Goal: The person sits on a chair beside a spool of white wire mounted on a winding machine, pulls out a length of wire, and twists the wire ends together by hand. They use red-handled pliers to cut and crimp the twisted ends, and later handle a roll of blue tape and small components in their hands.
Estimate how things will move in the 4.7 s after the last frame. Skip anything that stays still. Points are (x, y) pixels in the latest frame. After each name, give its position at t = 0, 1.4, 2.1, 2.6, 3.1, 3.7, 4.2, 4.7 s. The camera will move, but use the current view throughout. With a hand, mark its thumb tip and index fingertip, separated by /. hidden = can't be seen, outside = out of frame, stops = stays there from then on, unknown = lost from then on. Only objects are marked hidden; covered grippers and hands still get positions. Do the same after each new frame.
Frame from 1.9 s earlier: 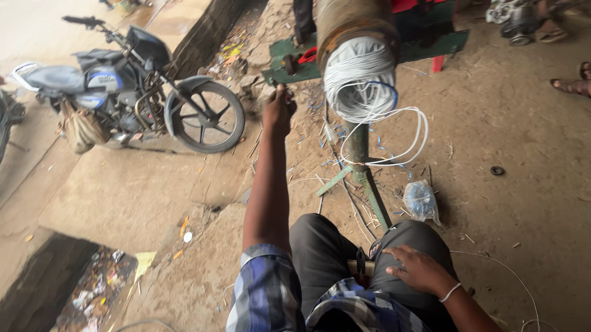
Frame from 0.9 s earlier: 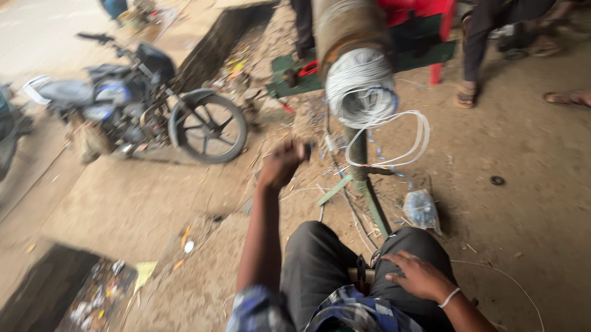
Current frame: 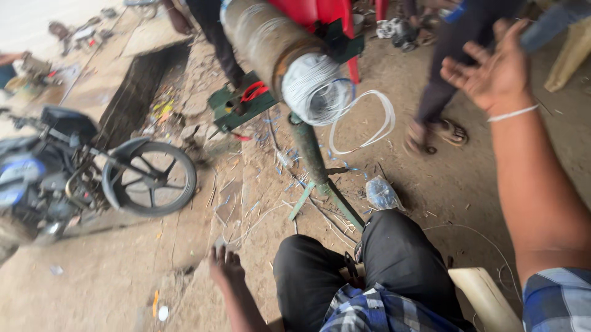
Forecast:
left hand: (201, 237)/(202, 227) (368, 223)/(365, 207) (362, 220)/(365, 213) (365, 222)/(364, 211) (375, 232)/(367, 225) (364, 229)/(363, 221) (368, 231)/(367, 215) (366, 226)/(370, 215)
right hand: (527, 3)/(497, 6) (382, 230)/(377, 213) (377, 236)/(375, 229) (379, 233)/(382, 225) (379, 232)/(375, 204) (384, 227)/(378, 221) (378, 231)/(382, 226) (378, 231)/(382, 225)

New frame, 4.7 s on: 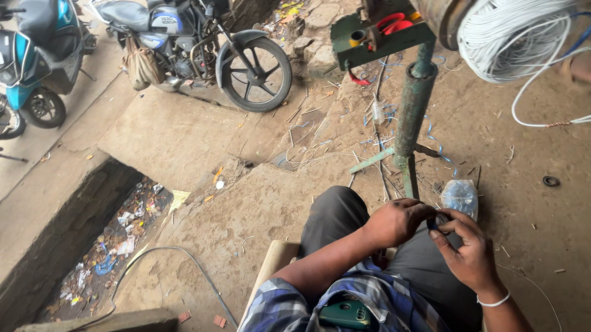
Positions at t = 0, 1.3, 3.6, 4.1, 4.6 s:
blue tape roll: (438, 222) (438, 223) hidden hidden (377, 219)
left hand: (422, 219)/(434, 213) (426, 226)/(426, 215) (313, 243)/(312, 241) outside outside

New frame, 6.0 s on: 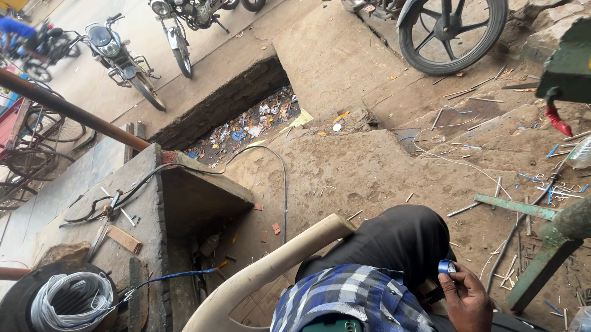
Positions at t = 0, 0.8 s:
blue tape roll: (447, 267) (474, 267)
left hand: (186, 266)/(183, 273) (284, 159)/(294, 156)
right hand: (442, 269)/(445, 269) (467, 276)/(476, 275)

